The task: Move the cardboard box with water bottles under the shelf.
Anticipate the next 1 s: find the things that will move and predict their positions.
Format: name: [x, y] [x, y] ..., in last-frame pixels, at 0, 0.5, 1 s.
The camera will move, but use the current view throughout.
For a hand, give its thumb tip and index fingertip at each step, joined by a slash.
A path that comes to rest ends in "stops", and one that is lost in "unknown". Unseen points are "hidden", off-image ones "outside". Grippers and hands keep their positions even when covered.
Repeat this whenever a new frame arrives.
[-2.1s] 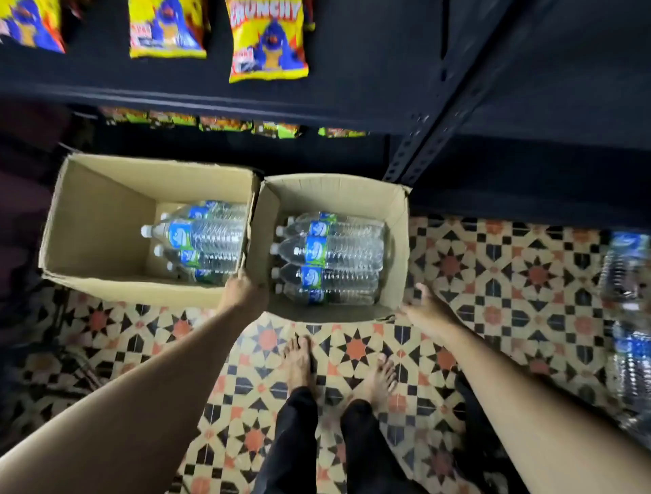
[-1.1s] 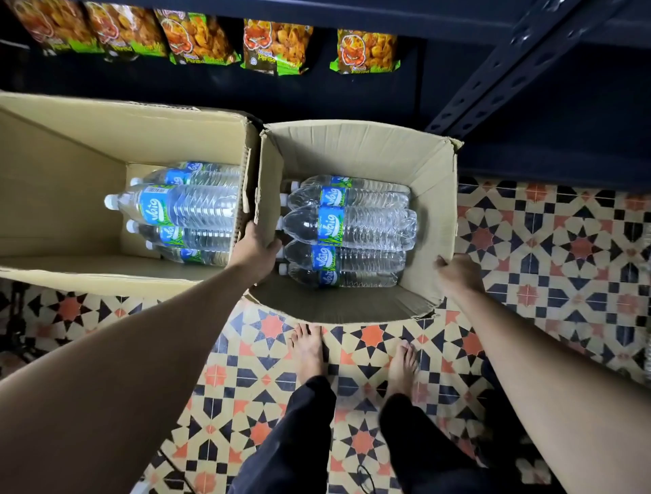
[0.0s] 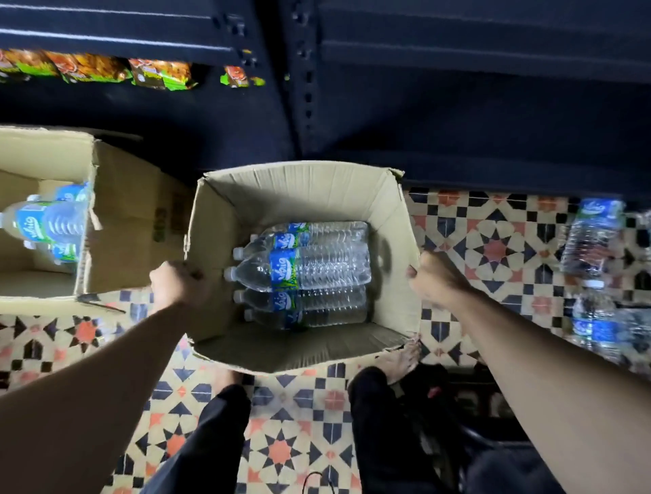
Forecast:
small square cardboard box: [303, 267] [456, 277] [523, 258]
right hand: [420, 273]/[420, 279] [574, 296]/[581, 311] [636, 275]/[641, 289]

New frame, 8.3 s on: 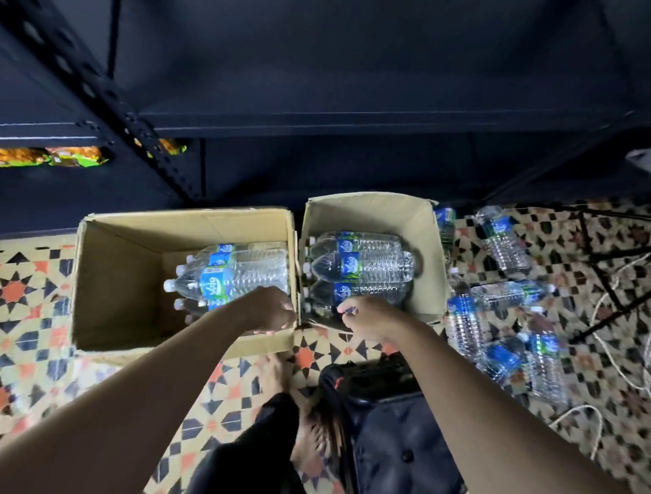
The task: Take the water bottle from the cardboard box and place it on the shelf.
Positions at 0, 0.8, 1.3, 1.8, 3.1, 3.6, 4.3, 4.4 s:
large water bottle with blue label: [361, 268] [361, 268] [361, 268] [361, 268] [372, 258] [371, 259] [386, 246] [396, 243]
left hand: [291, 315]/[289, 317] [334, 272]/[332, 279] [356, 278]/[350, 283] [367, 273]/[358, 277] unknown
right hand: [347, 313]/[336, 308] [391, 270]/[379, 270] [388, 270]/[377, 263] [373, 270]/[362, 257] [372, 278]/[374, 242] [374, 282]/[372, 240] [382, 262]/[395, 231] [388, 260]/[401, 233]

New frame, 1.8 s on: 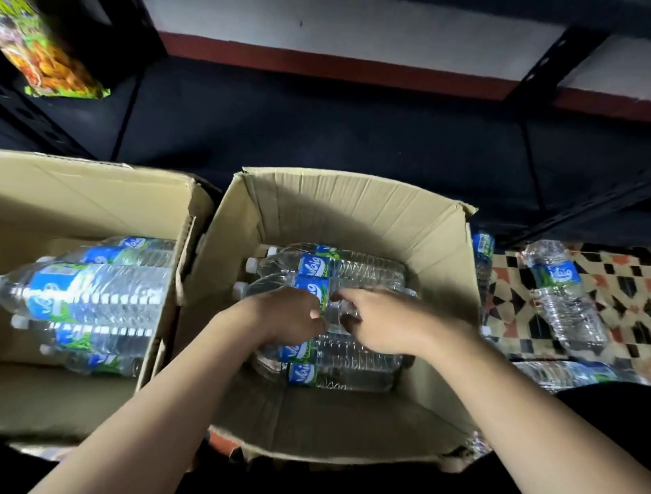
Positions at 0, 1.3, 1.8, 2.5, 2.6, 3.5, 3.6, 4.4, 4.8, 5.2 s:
large water bottle with blue label: [325, 297] [348, 291] [347, 293] [372, 275] [390, 272] hidden hidden hidden hidden outside
large water bottle with blue label: [325, 352] hidden [319, 337] [329, 339] [333, 335] [551, 61] hidden hidden hidden hidden
right hand: [342, 314]/[328, 287] [344, 327]/[359, 265] [347, 334]/[356, 262] [360, 302]/[393, 250] [369, 300]/[403, 254] outside unknown

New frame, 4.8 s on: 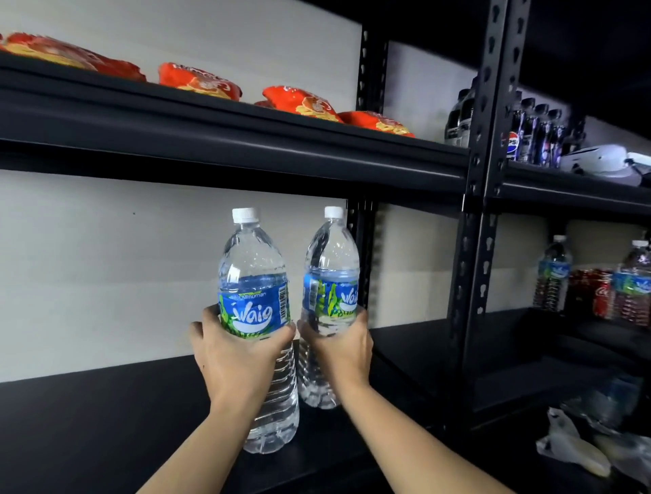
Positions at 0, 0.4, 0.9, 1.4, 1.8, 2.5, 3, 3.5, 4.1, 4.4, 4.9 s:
large water bottle with blue label: [330, 310] [332, 294] [332, 300] [327, 293] stops
large water bottle with blue label: [257, 331] [257, 318] [250, 313] [247, 312] [251, 318] [267, 305] [265, 304] [260, 296] stops
left hand: [294, 326]/[242, 308] [287, 321]/[243, 298] [282, 316]/[238, 296] [277, 317]/[233, 297] [281, 319]/[237, 301] [290, 306]/[251, 289] [288, 359]/[243, 334] [279, 348]/[243, 336] [276, 359]/[240, 336] [277, 357]/[242, 345] [277, 362]/[244, 348]
right hand: [296, 320]/[338, 311] [309, 309]/[341, 298] [304, 321]/[341, 301] [308, 344]/[335, 331] [309, 359]/[333, 344] [332, 380]/[347, 361] stops

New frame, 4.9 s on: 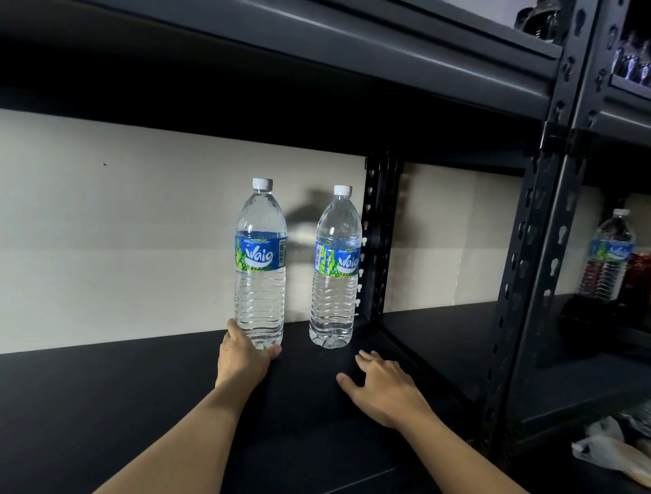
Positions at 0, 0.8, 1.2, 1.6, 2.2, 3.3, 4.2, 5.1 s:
large water bottle with blue label: [260, 266] [243, 269] stops
large water bottle with blue label: hidden hidden outside outside outside outside hidden [151, 389]
left hand: [278, 347]/[241, 329] outside/[202, 445] outside outside unknown
right hand: [338, 374]/[358, 350] [300, 447]/[315, 414] outside outside outside outside unknown

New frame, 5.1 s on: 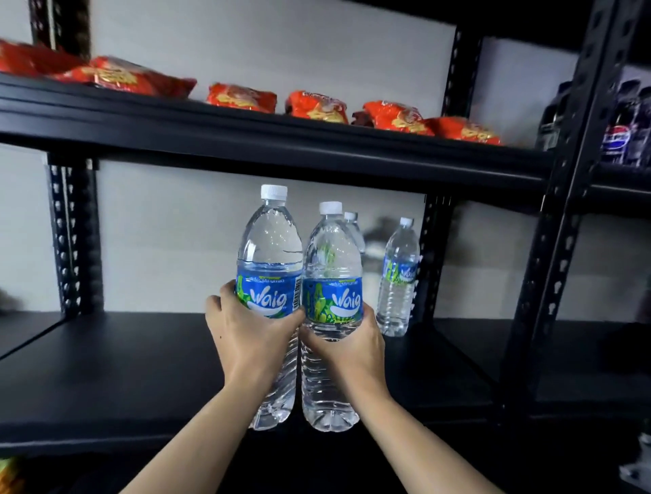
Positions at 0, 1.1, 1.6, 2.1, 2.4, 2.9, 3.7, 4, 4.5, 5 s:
large water bottle with blue label: [332, 318] [299, 283] [294, 277] [292, 272] stops
large water bottle with blue label: [271, 308] [233, 285] [235, 284] [235, 285] [234, 286] [236, 268] [233, 274] [234, 269] stops
left hand: [299, 306]/[249, 282] [262, 287]/[221, 272] [262, 289]/[224, 272] [260, 290]/[224, 274] [259, 288]/[221, 273] [256, 270]/[222, 255] [249, 326]/[214, 306] [247, 321]/[218, 309] [245, 317]/[219, 305] [249, 336]/[214, 322]
right hand: [300, 328]/[342, 302] [272, 311]/[313, 289] [273, 328]/[297, 321] [273, 323]/[296, 317] [280, 354]/[302, 337] stops

